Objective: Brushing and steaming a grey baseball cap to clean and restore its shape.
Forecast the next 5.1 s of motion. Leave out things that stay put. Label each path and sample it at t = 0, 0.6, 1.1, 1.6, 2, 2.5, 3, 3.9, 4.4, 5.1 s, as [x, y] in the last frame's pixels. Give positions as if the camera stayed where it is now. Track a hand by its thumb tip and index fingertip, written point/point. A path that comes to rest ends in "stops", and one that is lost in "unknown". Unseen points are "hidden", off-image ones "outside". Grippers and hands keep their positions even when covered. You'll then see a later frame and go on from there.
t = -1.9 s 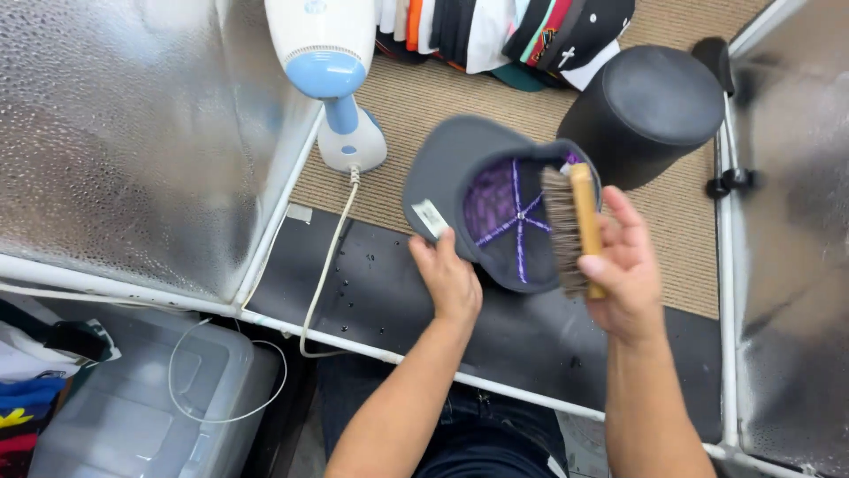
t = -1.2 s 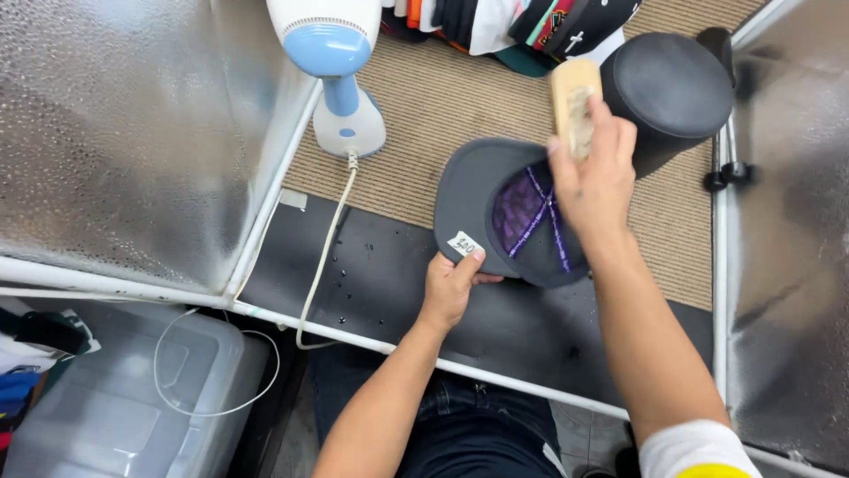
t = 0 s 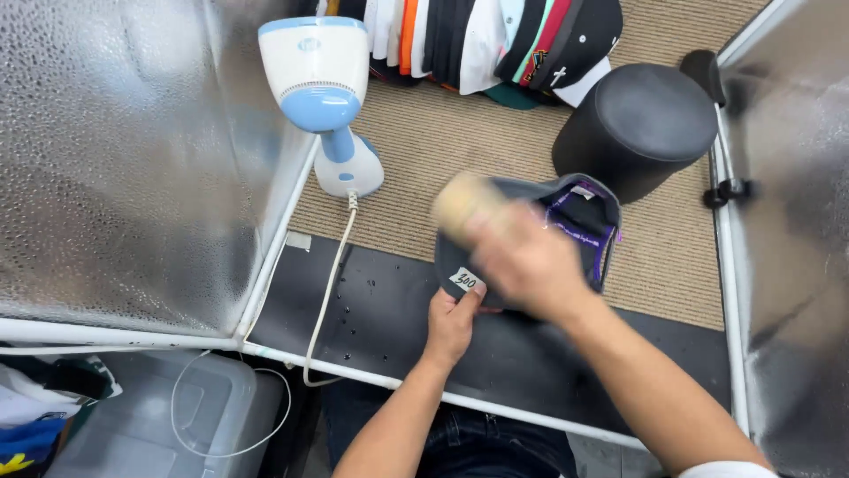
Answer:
grey baseball cap: [537, 232] [510, 245] [541, 230] [506, 248] [495, 202] [494, 210] [481, 201] [498, 207] [509, 213] [512, 217]
wooden bristle brush: [480, 219] [552, 158] [452, 238] [551, 170] [575, 174] [584, 218] [511, 261] [525, 248] [496, 236] [486, 253]
left hand: [487, 284]/[485, 292] [483, 282]/[487, 285] [471, 286]/[475, 291] [471, 287]/[421, 240] [445, 210]/[442, 203] [464, 281]/[465, 270] [453, 282]/[453, 271] stops
right hand: [482, 252]/[475, 234] [537, 183]/[547, 155] [456, 271]/[444, 251] [543, 193]/[556, 162] [575, 201]/[595, 161] [568, 236]/[582, 215] [508, 296]/[509, 274] [515, 259]/[518, 244] [504, 238]/[500, 220] [490, 246]/[486, 236]

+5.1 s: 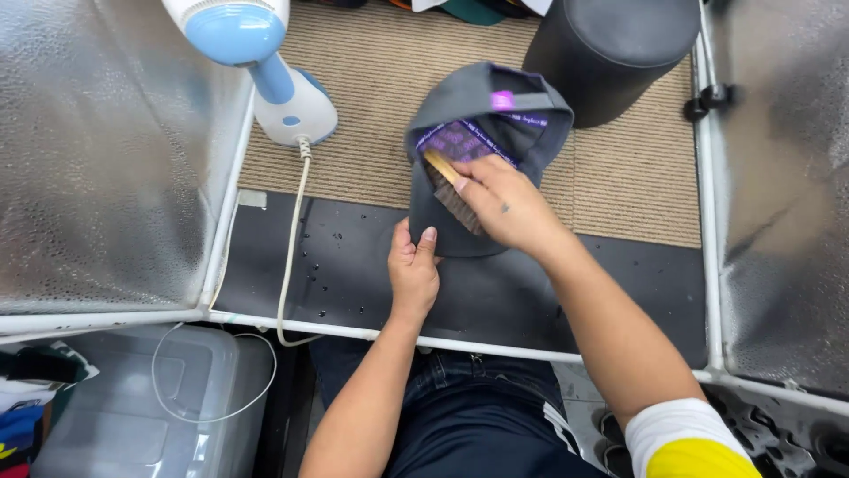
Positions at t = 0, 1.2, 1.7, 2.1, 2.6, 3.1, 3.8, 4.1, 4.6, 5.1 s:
grey baseball cap: [483, 149] [469, 182] [467, 155] [451, 172] [446, 180] [461, 169] [455, 161] [478, 153] [503, 139] [499, 130]
wooden bristle brush: [455, 190] [496, 151] [468, 203] [448, 216] [503, 166] [465, 202] [458, 214] [485, 185] [489, 166] [493, 178]
left hand: [426, 229]/[426, 219] [409, 217]/[414, 201] [409, 233]/[409, 219] [384, 237]/[388, 224] [369, 237]/[367, 225] [415, 236]/[421, 246] [402, 201]/[396, 210] [422, 172]/[404, 156] [470, 98]/[456, 87] [483, 96]/[479, 91]
right hand: [458, 182]/[454, 171] [500, 178]/[503, 167] [465, 196]/[464, 173] [442, 238]/[436, 208] [499, 189]/[508, 161] [458, 229]/[463, 205] [454, 245]/[459, 223] [474, 210]/[470, 173] [487, 192]/[477, 148] [492, 220]/[492, 197]

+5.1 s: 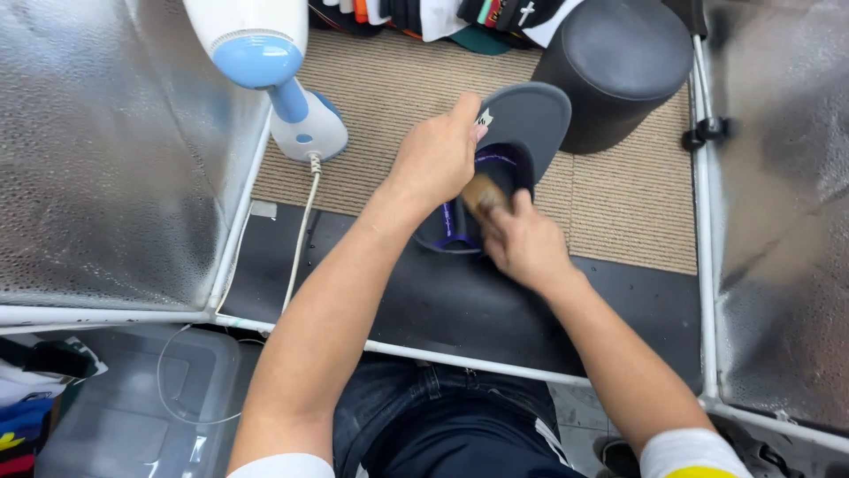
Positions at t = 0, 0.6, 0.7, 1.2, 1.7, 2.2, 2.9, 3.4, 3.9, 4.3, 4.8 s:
grey baseball cap: [494, 159] [490, 168] [464, 218] [438, 191] [457, 197] [453, 211] [559, 145] [579, 107] [501, 152] [497, 169] [493, 178]
wooden bristle brush: [487, 203] [455, 179] [521, 118] [588, 136] [636, 224] [665, 219] stops
left hand: [479, 128]/[475, 123] [412, 180]/[413, 155] [405, 204]/[410, 202] [355, 196]/[358, 203] [438, 266]/[448, 266] [381, 193]/[362, 191] [529, 80]/[515, 52] [570, 32]/[547, 21] [449, 92]/[437, 78] [467, 89]/[453, 77] [451, 84]/[453, 72]
right hand: [489, 243]/[489, 221] [454, 219]/[459, 176] [502, 146]/[513, 117] [596, 148]/[614, 125] [667, 235]/[666, 224] [516, 162]/[519, 156] [649, 96]/[643, 93] [667, 44]/[657, 66] [573, 74]/[575, 91] [562, 88]/[562, 94] [554, 96]/[549, 76]

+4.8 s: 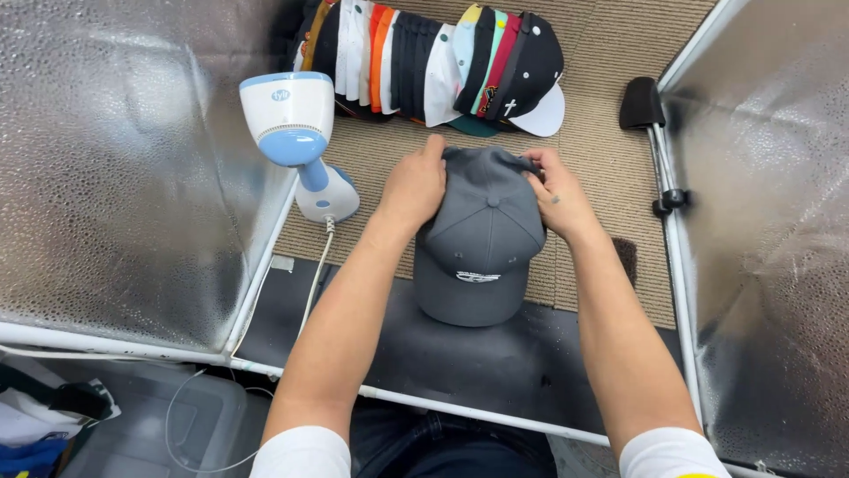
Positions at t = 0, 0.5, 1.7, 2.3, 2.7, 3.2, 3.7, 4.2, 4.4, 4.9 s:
left hand: [440, 160]/[443, 150] [436, 158]/[439, 145] [448, 153]/[429, 157] [435, 163]/[432, 157] [438, 165]/[427, 162] [428, 282]/[426, 271] stops
right hand: [526, 170]/[522, 154] [523, 166]/[524, 155] [517, 157]/[512, 146] [509, 160]/[507, 151] [497, 152]/[493, 145] [494, 148]/[489, 146] [496, 152]/[484, 152] [489, 166]/[482, 158] [489, 166]/[483, 155] [495, 178]/[492, 172]

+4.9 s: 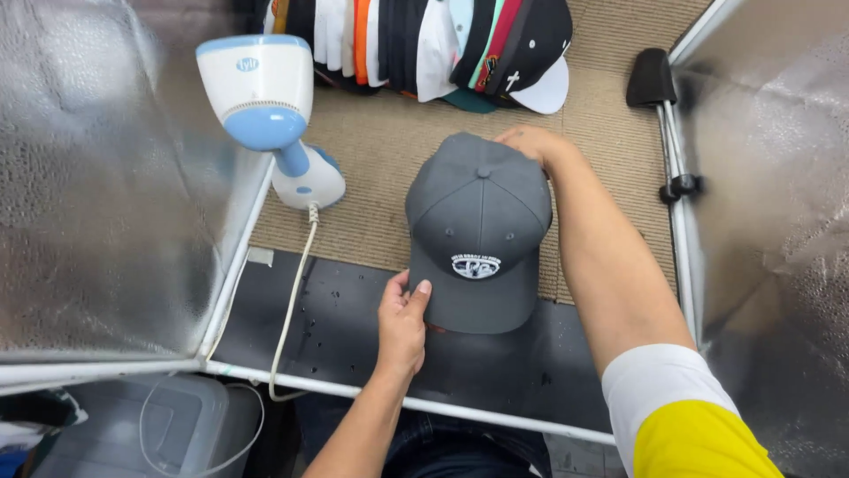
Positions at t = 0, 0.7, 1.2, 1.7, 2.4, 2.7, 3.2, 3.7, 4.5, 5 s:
wooden bristle brush: [632, 266] [632, 266] [632, 266] [632, 266] [632, 266] [632, 266] [632, 266] [622, 243] [497, 129] [464, 133]
left hand: [423, 282]/[419, 272] [422, 287]/[416, 277] [424, 293]/[412, 283] [438, 302]/[436, 304] [411, 178]/[414, 189] [407, 191]/[415, 203] [392, 185]/[390, 193] [502, 255]/[488, 220] stops
right hand: [497, 162]/[493, 156] [540, 174]/[538, 179] [546, 134]/[545, 145] [436, 137]/[453, 156] [551, 178]/[536, 184] [550, 187]/[527, 184] [564, 196]/[570, 193] [636, 211]/[644, 192] [503, 140]/[497, 125] [493, 184]/[488, 167]

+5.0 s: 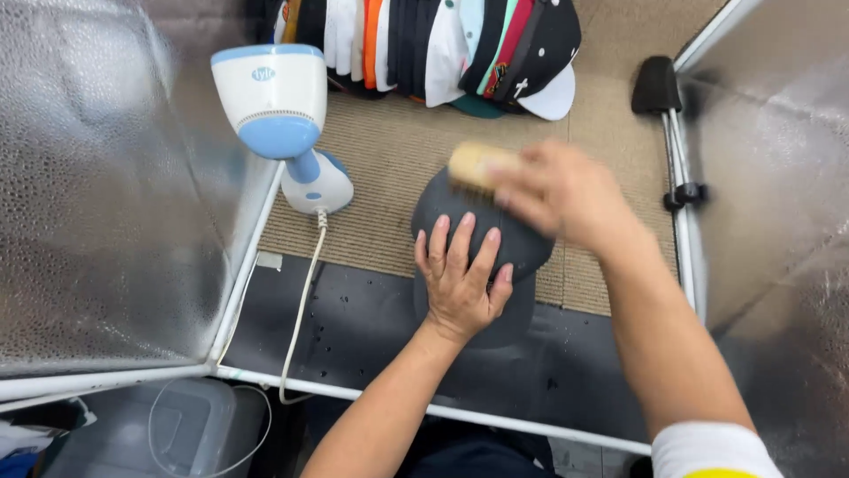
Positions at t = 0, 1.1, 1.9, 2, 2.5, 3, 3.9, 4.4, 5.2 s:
wooden bristle brush: [494, 173] [559, 178] [582, 241] [583, 252] [588, 254] [557, 189] [613, 245] [504, 189] [555, 192]
left hand: [509, 270]/[497, 232] [505, 272]/[496, 235] [508, 270]/[498, 233] [509, 270]/[498, 232] [507, 274]/[497, 238] [510, 274]/[499, 235] [509, 271]/[500, 235] [489, 199]/[467, 152] [483, 213]/[505, 164]
right hand: [501, 195]/[496, 177] [547, 173]/[552, 161] [564, 242]/[575, 208] [570, 243]/[577, 217] [561, 259]/[576, 222] [534, 201]/[538, 172] [589, 243]/[605, 226] [469, 263]/[490, 230] [471, 267]/[493, 240]

